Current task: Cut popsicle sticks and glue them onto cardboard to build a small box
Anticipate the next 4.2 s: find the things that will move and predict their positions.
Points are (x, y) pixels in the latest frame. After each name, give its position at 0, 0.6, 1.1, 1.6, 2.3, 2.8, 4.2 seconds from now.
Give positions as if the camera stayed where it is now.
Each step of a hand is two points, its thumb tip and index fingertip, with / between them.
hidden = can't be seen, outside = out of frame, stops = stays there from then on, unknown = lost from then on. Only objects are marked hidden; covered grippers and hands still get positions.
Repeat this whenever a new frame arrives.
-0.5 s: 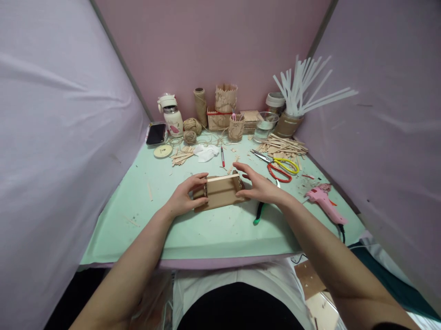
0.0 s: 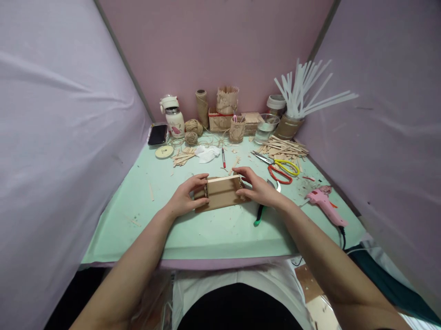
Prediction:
left hand: (207, 200)/(208, 184) (207, 200)/(208, 184) (207, 200)/(208, 184) (207, 200)/(207, 178) (209, 200)/(209, 181) (208, 199)/(211, 179) (193, 164)/(198, 142)

